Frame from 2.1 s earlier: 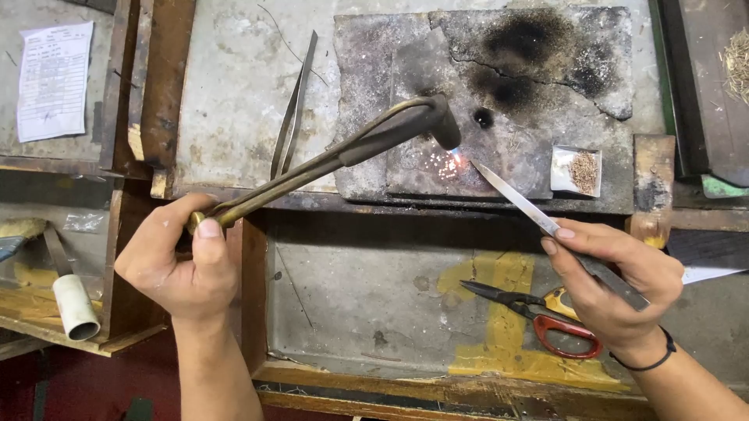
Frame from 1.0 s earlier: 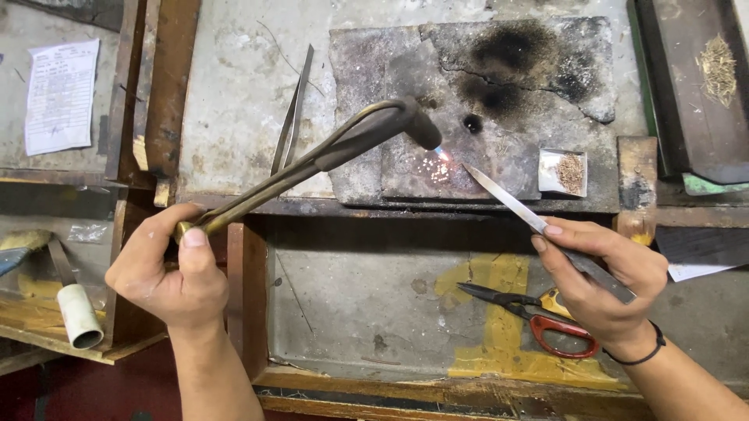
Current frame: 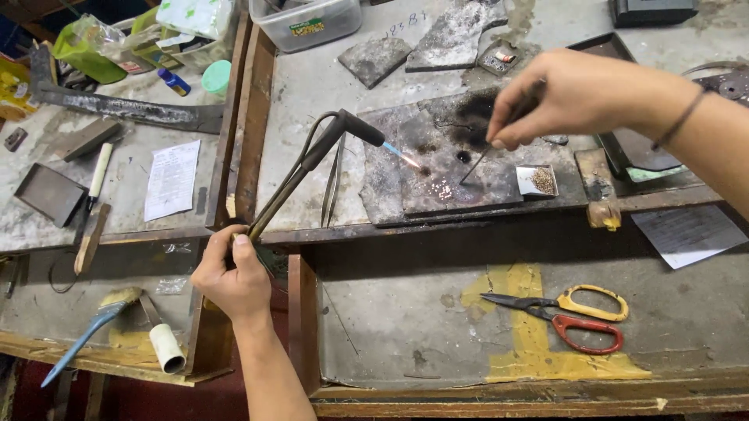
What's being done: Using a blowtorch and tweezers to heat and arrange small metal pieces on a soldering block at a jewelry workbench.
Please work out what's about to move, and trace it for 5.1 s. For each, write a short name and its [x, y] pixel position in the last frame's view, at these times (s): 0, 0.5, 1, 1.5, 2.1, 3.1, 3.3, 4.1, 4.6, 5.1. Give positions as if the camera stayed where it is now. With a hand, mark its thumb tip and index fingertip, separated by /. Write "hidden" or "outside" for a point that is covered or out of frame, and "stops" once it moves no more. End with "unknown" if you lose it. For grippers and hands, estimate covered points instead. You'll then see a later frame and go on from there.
brass blowtorch with black nozzle: [302, 171] [327, 175] [325, 184] [325, 185] [328, 191] [336, 194] [322, 198] [318, 191] stops
long steel tweezers: [497, 138] [637, 168] [628, 199] [592, 151] [550, 118] [637, 184] [638, 281] [628, 323] [657, 338] [638, 301]
snips with red and yellow handles: [552, 312] [552, 312] [552, 312] [552, 312] [552, 312] [552, 312] [552, 312] [557, 341] stops
left hand: [238, 240]/[245, 229] [257, 239]/[262, 230] [257, 241]/[262, 231] [254, 244]/[260, 234] [252, 246]/[259, 235] [261, 247]/[266, 236] [254, 246]/[259, 238] stops
right hand: [497, 148]/[491, 149] [622, 174]/[614, 170] [630, 214]/[606, 198] [571, 157]/[570, 147] [535, 134]/[531, 125] [659, 192]/[660, 193] [650, 298]/[638, 270] [615, 337]/[610, 325] [647, 349]/[641, 341] [631, 316]/[627, 303]

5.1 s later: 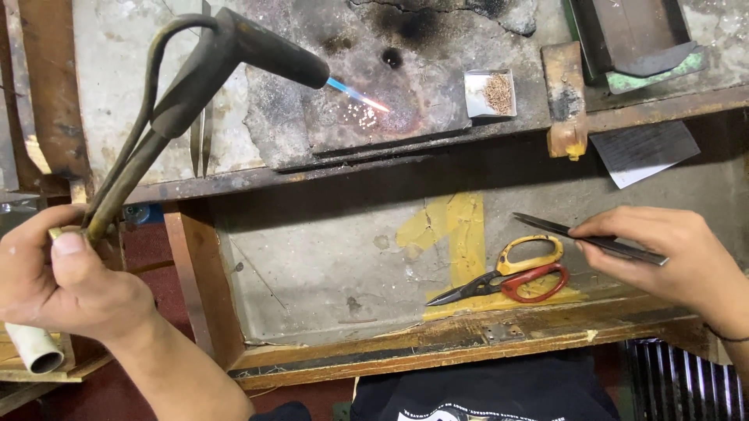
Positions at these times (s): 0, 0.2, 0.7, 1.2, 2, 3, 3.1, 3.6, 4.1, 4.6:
brass blowtorch with black nozzle: [167, 125] [168, 126] [168, 126] [205, 124] [218, 130] [234, 119] stops
long steel tweezers: [590, 237] [590, 220] [595, 221] [544, 107] [568, 81] [492, 157] stops
left hand: [62, 235]/[81, 208] [61, 235]/[80, 208] [57, 239]/[79, 210] [70, 232]/[87, 205] [79, 228]/[101, 204] [92, 215]/[112, 198] stops
right hand: [580, 253]/[578, 239] [590, 241]/[577, 225] [591, 238]/[581, 223] [532, 99]/[538, 89] [565, 82]/[564, 72] [489, 167]/[496, 155] stops

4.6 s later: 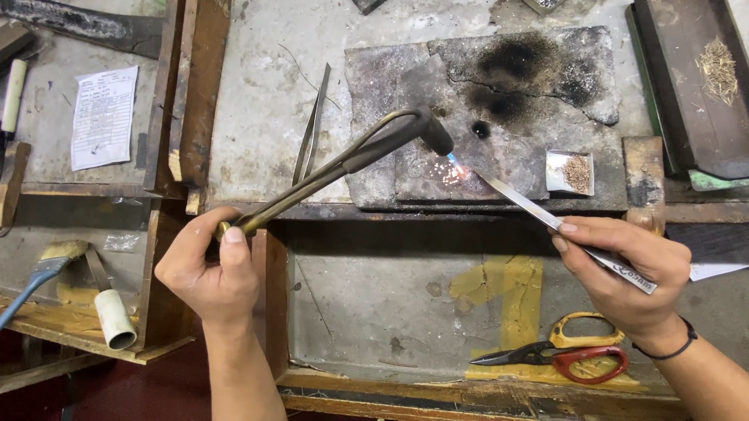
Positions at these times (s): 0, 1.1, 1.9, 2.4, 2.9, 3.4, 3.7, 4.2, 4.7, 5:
brass blowtorch with black nozzle: [345, 166] [340, 165] [344, 169] [332, 166] [335, 171] [289, 160] [248, 156] [249, 156] [254, 162] [256, 164]
long steel tweezers: [564, 230] [588, 209] [581, 225] [571, 225] [568, 224] [601, 230] [714, 216] [697, 228] [688, 235] [685, 239]
left hand: [229, 229]/[237, 215] [223, 231]/[231, 216] [226, 229]/[236, 215] [219, 231]/[229, 214] [221, 231]/[229, 215] [191, 239]/[202, 221] [177, 240]/[189, 220] [182, 242]/[193, 219] stops
right hand: [559, 240]/[568, 229] [581, 208]/[587, 201] [580, 235]/[589, 228] [566, 232]/[573, 223] [564, 231]/[574, 223] [595, 235]/[606, 228] [722, 231]/[726, 216] [694, 241]/[704, 224] [688, 254]/[680, 236] [698, 258]/[717, 231]

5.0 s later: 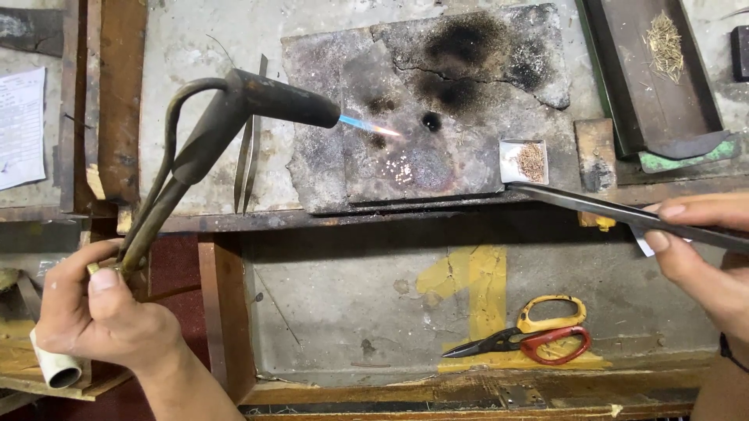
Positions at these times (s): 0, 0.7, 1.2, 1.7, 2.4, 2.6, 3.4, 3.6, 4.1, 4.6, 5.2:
brass blowtorch with black nozzle: [186, 173] [187, 175] [196, 172] [220, 171] [260, 151] [264, 152] [271, 153] [269, 155] [242, 158] [257, 154] [268, 154]
long steel tweezers: [638, 218] [634, 200] [635, 210] [589, 216] [517, 196] [507, 199] [506, 200] stops
left hand: [100, 272]/[120, 245] [100, 273]/[119, 245] [101, 272]/[121, 243] [104, 271]/[126, 244] [129, 254]/[147, 232] [131, 252]/[150, 232] [138, 252]/[155, 231] [136, 252]/[154, 229] [139, 254]/[145, 229] [133, 252]/[149, 228] [128, 255]/[153, 237]
right hand: [651, 236]/[667, 209] [644, 195]/[655, 190] [639, 213]/[641, 203] [589, 213]/[594, 208] [509, 199]/[523, 192] [505, 204]/[517, 196] [504, 205]/[514, 196] [503, 205]/[513, 197] [494, 216]/[503, 205] [497, 212]/[507, 204] [500, 208]/[509, 199]

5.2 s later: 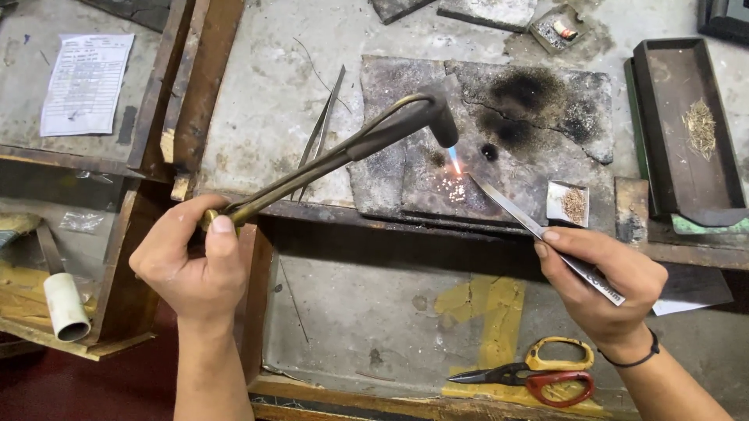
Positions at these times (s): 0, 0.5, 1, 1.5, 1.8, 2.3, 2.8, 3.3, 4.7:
brass blowtorch with black nozzle: [350, 153] [350, 154] [350, 155] [351, 153] [352, 152] [322, 141] [333, 144] stops
long steel tweezers: [545, 237] [547, 240] [560, 245] stops
left hand: [217, 217]/[227, 207] [218, 218]/[226, 206] [219, 218]/[227, 206] [221, 217]/[229, 205] [220, 217]/[227, 204] [194, 216]/[204, 202] [202, 217]/[211, 202] stops
right hand: [543, 243]/[554, 236] [546, 244]/[555, 238] [556, 249]/[568, 243] [560, 248]/[571, 243] stops

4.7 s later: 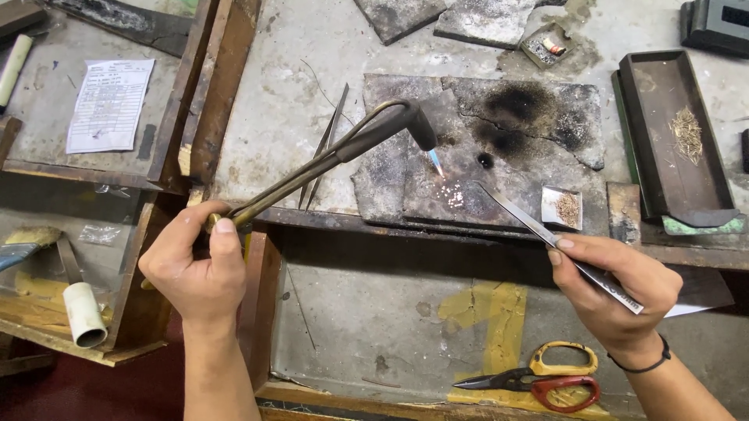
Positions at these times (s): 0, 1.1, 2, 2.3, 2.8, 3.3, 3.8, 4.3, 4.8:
brass blowtorch with black nozzle: [339, 154] [343, 156] [348, 157] [349, 157] [350, 157] [348, 157] [349, 157] stops
left hand: [220, 221]/[228, 209] [223, 220]/[231, 210] [228, 219]/[235, 209] [229, 219]/[236, 208] [230, 218]/[236, 208] [230, 219]/[236, 207] [228, 219]/[236, 209] [231, 218]/[237, 208] [236, 219]/[241, 208]

